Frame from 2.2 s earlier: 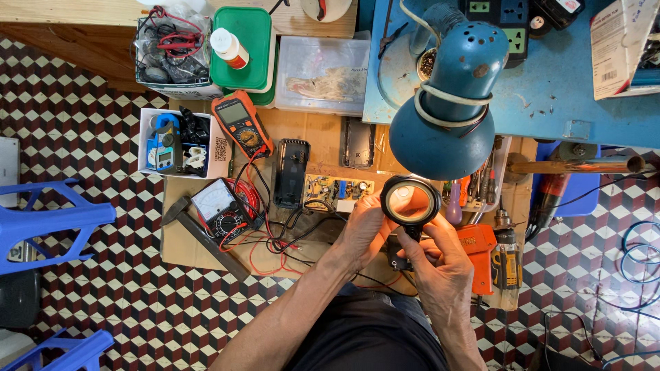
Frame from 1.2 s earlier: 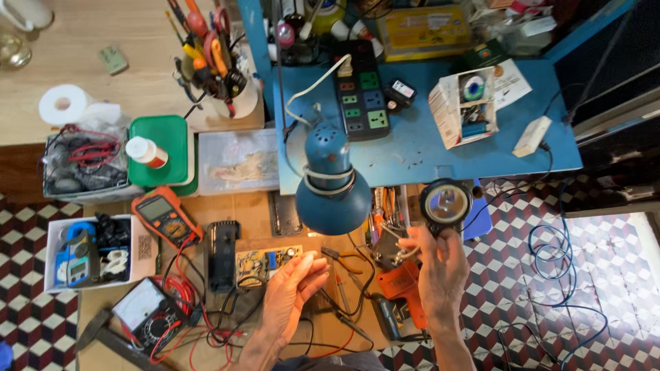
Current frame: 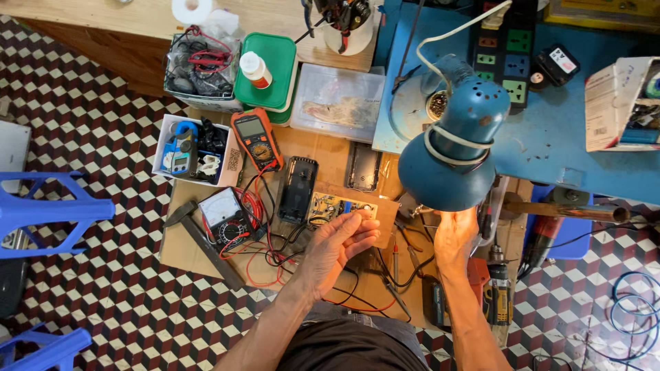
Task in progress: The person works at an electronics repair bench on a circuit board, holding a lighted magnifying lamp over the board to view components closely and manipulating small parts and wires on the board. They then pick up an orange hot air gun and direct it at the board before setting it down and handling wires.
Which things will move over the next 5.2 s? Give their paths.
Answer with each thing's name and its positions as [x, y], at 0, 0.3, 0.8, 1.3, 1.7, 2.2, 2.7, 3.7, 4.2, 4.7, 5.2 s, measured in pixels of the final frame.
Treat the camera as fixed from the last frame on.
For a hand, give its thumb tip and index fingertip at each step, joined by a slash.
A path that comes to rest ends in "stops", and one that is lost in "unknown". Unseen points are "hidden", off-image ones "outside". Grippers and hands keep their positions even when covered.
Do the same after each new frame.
black magnifying glass with metal clip stand: [415, 206] [403, 187] [397, 182] [398, 188] [403, 186] [411, 183] stops
orange soldering gun: [477, 275] [477, 275] [477, 275] [477, 275] [477, 275] [477, 275] [477, 275] [477, 275] [464, 282] [483, 304] [561, 301]
tiny electronic component with wire leads: hidden hidden hidden hidden hidden [402, 229] [392, 220] [396, 226] hidden hidden hidden
left hand: [350, 218]/[366, 215] [356, 217]/[373, 215] [365, 223]/[376, 217] [367, 221]/[375, 218] [376, 223]/[384, 218] [393, 233]/[398, 229] [382, 224]/[389, 222] [381, 220]/[388, 224] [371, 227]/[374, 229] [343, 214]/[348, 213] [315, 225]/[319, 224]
right hand: [447, 199]/[443, 197] [430, 184]/[431, 180] [427, 179]/[429, 173] [424, 183]/[427, 175] [429, 189]/[432, 180] [407, 238]/[401, 231] [401, 226]/[392, 222] [464, 275]/[462, 268] [460, 297]/[497, 284] [481, 307]/[512, 308] [521, 293]/[512, 280]

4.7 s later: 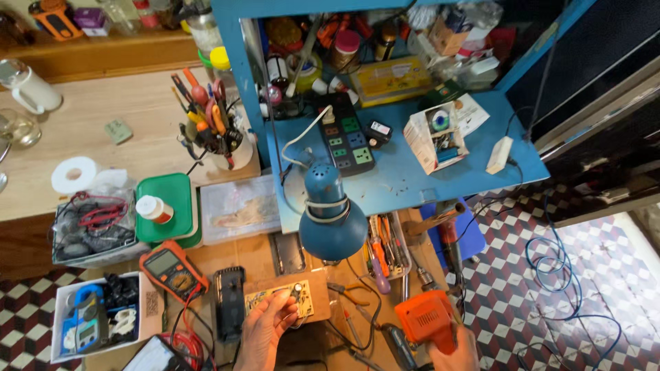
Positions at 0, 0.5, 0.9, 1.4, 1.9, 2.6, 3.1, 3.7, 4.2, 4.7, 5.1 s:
orange soldering gun: [428, 318] [464, 286] [548, 233] [494, 124] [482, 125] [491, 126] [525, 138] [541, 218] [384, 226] [385, 201] [382, 185]
left hand: [280, 297]/[285, 294] [255, 318]/[259, 315] [270, 329]/[271, 329] [335, 286]/[333, 288] [335, 289]/[334, 289] [335, 301]/[334, 298] [341, 300]/[340, 298] [330, 306]/[333, 303] [291, 305]/[299, 304] [262, 216]/[269, 217] [283, 184]/[286, 186]
right hand: [428, 322]/[448, 309] [431, 289]/[424, 283] [484, 230]/[481, 240] [453, 138]/[452, 151] [444, 142]/[444, 158] [453, 141]/[450, 143] [477, 148]/[472, 147] [480, 214]/[476, 208] [387, 224]/[390, 222] [391, 205]/[397, 199] [384, 201]/[386, 193]

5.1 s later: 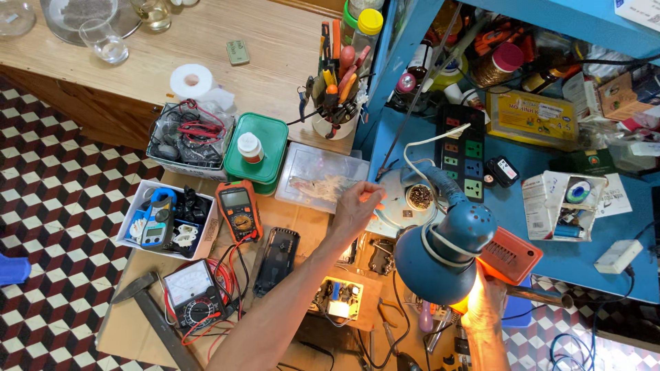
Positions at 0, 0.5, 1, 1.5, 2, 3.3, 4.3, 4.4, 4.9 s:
orange soldering gun: [504, 259] [502, 246] [511, 252] [512, 256] [501, 258] [499, 304] outside [543, 369] [510, 328]
left hand: [383, 192]/[381, 194] [392, 186]/[389, 188] [382, 191]/[382, 191] [385, 198]/[385, 200] [401, 194]/[399, 194] [367, 211]/[365, 213] [498, 272]/[500, 266] [503, 272]/[503, 265] [439, 221]/[438, 213]
right hand: [476, 258]/[479, 249] [475, 258]/[470, 248] [484, 256]/[474, 245] [475, 258]/[468, 247] [465, 260]/[459, 248] [474, 292]/[463, 283] [509, 351]/[507, 340] [508, 346]/[506, 334] [477, 314]/[472, 306]

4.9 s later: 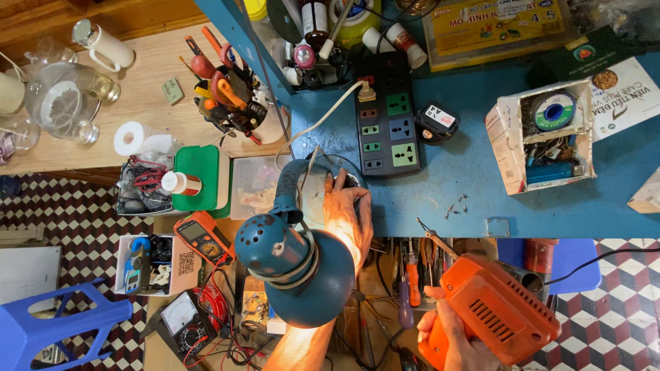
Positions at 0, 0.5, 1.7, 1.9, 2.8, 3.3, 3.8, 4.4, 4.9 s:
orange soldering gun: [492, 310] [511, 322] outside outside outside outside outside outside outside
small round tin of soldering flux: [348, 183] [393, 203] [386, 210] stops
tiny electronic component with wire leads: hidden hidden [323, 298] [321, 300] [319, 303] stops
left hand: [367, 197]/[362, 188] [403, 221]/[398, 214] [310, 301]/[319, 296] [309, 303]/[319, 299] [307, 304]/[317, 299] [304, 309]/[313, 307] stops
right hand: [443, 299]/[441, 288] [458, 305]/[461, 292] outside/[364, 369] outside/[362, 369] outside/[369, 369] outside/[367, 369] stops

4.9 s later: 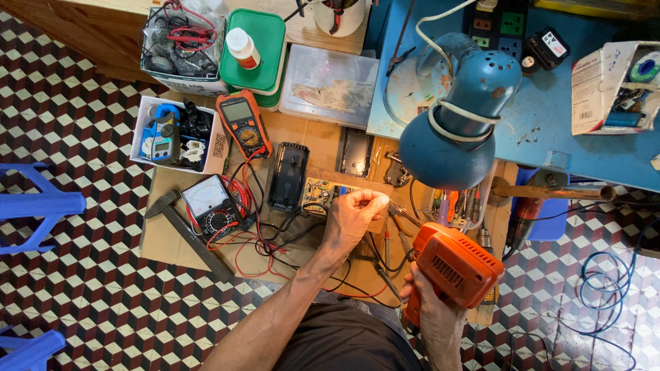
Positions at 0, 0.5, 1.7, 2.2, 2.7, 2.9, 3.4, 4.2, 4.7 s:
orange soldering gun: [453, 266] [452, 270] [497, 269] [477, 216] [478, 225] stops
left hand: [384, 198]/[384, 202] [383, 200]/[382, 204] [367, 212]/[368, 211] [307, 199]/[311, 199] [378, 179]/[375, 178] [373, 134]/[369, 134] [378, 118]/[374, 118] [387, 105]/[388, 99] [411, 103]/[407, 98]
right hand: [417, 269]/[421, 259] [416, 273]/[423, 258] [477, 279]/[503, 286] [456, 225]/[484, 222] [414, 269]/[444, 263] [400, 282]/[430, 275] [397, 272]/[426, 264] [395, 264]/[423, 255] [403, 271]/[430, 265]

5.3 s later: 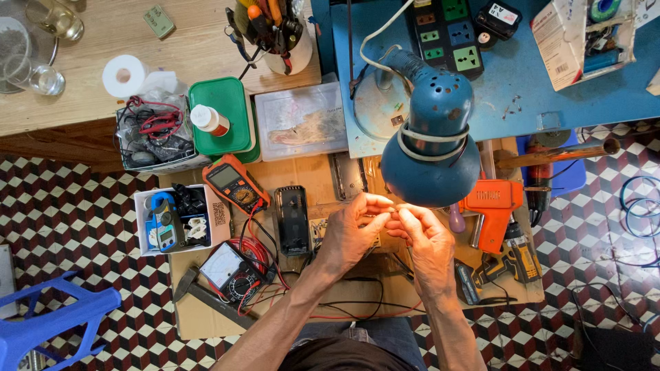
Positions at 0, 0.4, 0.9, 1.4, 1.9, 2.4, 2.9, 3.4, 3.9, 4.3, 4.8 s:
black magnifying glass with metal clip stand: hidden hidden hidden hidden [396, 163] [400, 184] [478, 241] [410, 245] [400, 240] stops
tiny electronic component with wire leads: [396, 208] [397, 211] [401, 209] [397, 211] hidden hidden hidden [408, 228] [401, 224] stops
left hand: [387, 216]/[388, 206] [391, 216]/[390, 200] [390, 211]/[395, 208] [389, 208]/[396, 207] [330, 216]/[338, 208] [361, 217]/[366, 204] [391, 218]/[393, 202] [400, 228]/[402, 211] [394, 220]/[394, 206] [394, 223]/[393, 207] [395, 226]/[393, 206]
right hand: [406, 213]/[398, 207] [406, 216]/[400, 212] [408, 214]/[405, 209] [404, 215]/[400, 211] [405, 167]/[418, 163] [435, 190]/[432, 191] [470, 259]/[459, 255] [406, 267]/[404, 264] [395, 261]/[393, 259] stops

